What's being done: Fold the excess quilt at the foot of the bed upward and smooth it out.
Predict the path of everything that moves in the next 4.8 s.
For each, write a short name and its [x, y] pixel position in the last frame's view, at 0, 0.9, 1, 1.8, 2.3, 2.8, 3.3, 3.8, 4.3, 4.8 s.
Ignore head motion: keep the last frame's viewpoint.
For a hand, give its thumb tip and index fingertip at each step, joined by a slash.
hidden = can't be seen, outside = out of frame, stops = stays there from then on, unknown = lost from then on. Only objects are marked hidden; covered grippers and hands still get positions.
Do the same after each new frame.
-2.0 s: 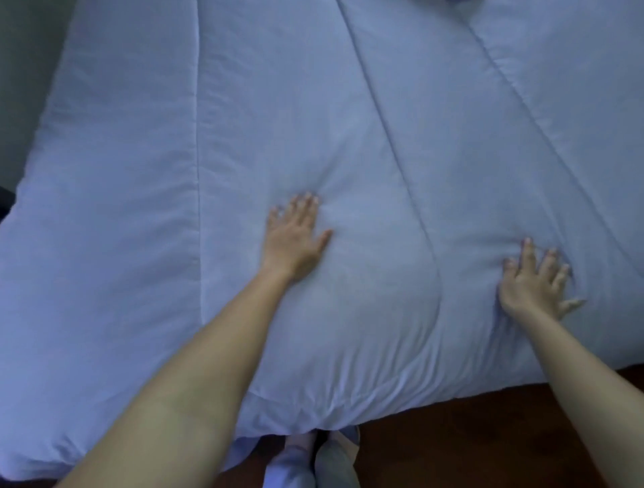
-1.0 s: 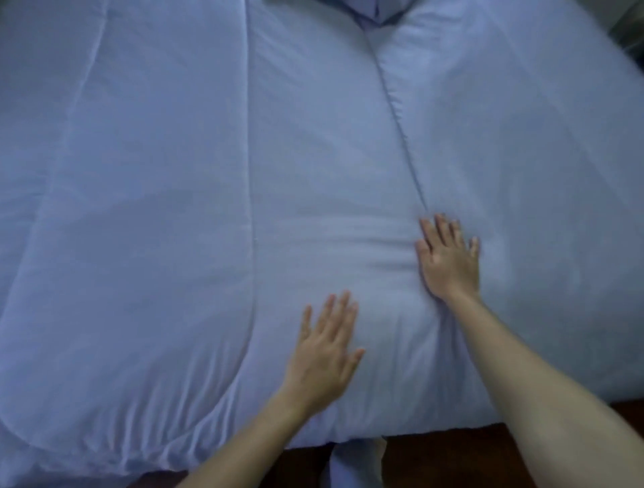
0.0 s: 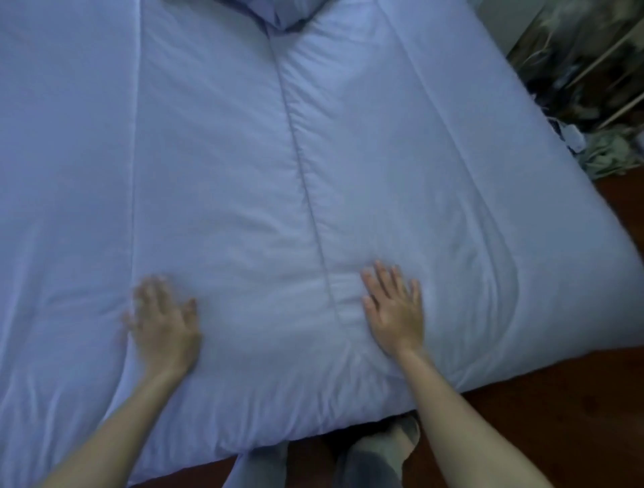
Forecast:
large lavender quilt: [231, 151] [231, 151] [231, 151] [231, 151] outside outside outside outside outside [192, 251]
left hand: [185, 303]/[155, 287] [353, 259]/[315, 249] [354, 268]/[311, 267] [558, 255]/[523, 240] [604, 264]/[571, 243] [614, 263]/[578, 245] [612, 255]/[574, 252] [609, 264]/[581, 270] outside/[637, 327] outside
right hand: [366, 299]/[367, 275] [504, 234]/[504, 217] [441, 255]/[426, 236] [600, 223]/[589, 217] [635, 307]/[631, 301] outside [623, 239]/[602, 227] [589, 233]/[565, 229] [599, 271]/[578, 274] [593, 245]/[577, 257]

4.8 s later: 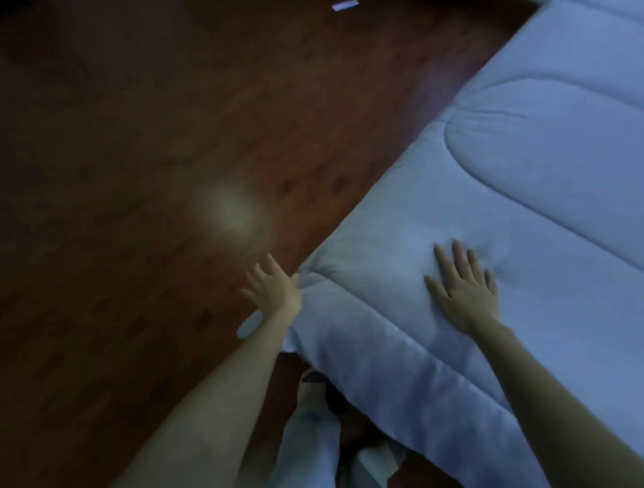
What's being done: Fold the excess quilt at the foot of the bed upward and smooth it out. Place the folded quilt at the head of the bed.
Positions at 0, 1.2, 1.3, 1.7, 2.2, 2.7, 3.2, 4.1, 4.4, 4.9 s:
left hand: [295, 273]/[274, 254] [410, 286]/[381, 260] [432, 303]/[411, 269] [618, 421]/[598, 370] outside outside outside outside outside outside
right hand: [430, 277]/[440, 246] [480, 297]/[496, 271] [506, 316]/[520, 290] outside outside outside outside outside outside outside

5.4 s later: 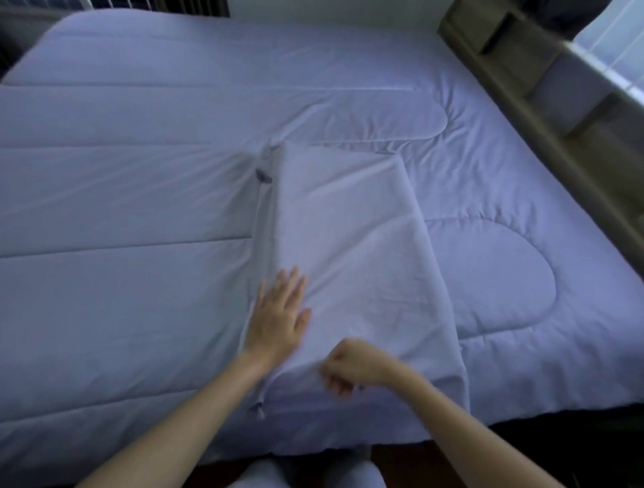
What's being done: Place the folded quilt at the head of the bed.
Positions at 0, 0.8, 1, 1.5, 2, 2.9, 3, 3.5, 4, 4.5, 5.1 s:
left hand: [308, 312]/[302, 285] [318, 242]/[306, 218] [350, 260]/[339, 241] [318, 178]/[308, 160] [309, 175]/[295, 159] [312, 221]/[294, 202] [319, 228]/[299, 208] [330, 311]/[318, 285] [323, 335]/[313, 300] [286, 309]/[264, 293] [275, 310]/[261, 304]
right hand: [324, 367]/[337, 388] [405, 236]/[405, 217] [369, 249]/[360, 228] [394, 176]/[394, 166] [376, 166]/[385, 155] [375, 222]/[385, 202] [361, 272]/[360, 246] [380, 314]/[387, 284] [408, 328]/[430, 305] [351, 317]/[358, 290] [435, 280]/[430, 281]

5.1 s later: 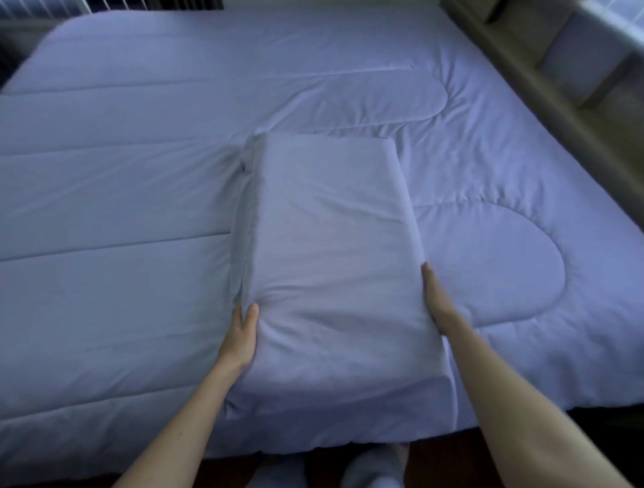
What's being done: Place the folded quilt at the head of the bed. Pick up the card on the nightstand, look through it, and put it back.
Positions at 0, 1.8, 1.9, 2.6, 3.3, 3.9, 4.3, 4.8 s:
lavender pillow: [337, 262] [611, 173] [613, 171] outside outside stops
left hand: [251, 305]/[240, 300] [623, 256]/[614, 259] [591, 272]/[581, 275] outside outside outside outside outside
right hand: [423, 270]/[420, 270] outside outside outside outside outside outside unknown

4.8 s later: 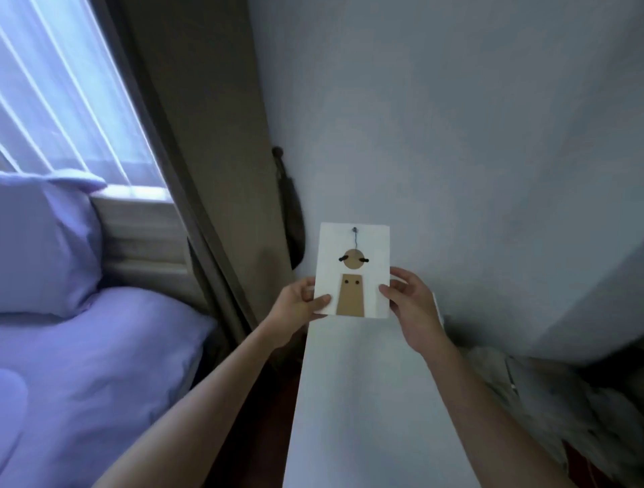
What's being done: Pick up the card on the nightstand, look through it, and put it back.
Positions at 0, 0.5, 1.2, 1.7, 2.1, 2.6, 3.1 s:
white illustrated card: [353, 271] [340, 155] [368, 168] [395, 194] [385, 206] [365, 318] [356, 353]
left hand: [328, 293]/[327, 280] [305, 191]/[305, 173] [355, 226]/[359, 199] [346, 184]/[347, 148] [345, 194]/[352, 158] [337, 336]/[335, 297] [340, 380]/[331, 339]
right hand: [379, 282]/[385, 263] [339, 222]/[359, 151] [382, 144]/[373, 142] [428, 151]/[415, 136] [417, 170]/[414, 148] [387, 305]/[390, 286] [377, 340]/[378, 324]

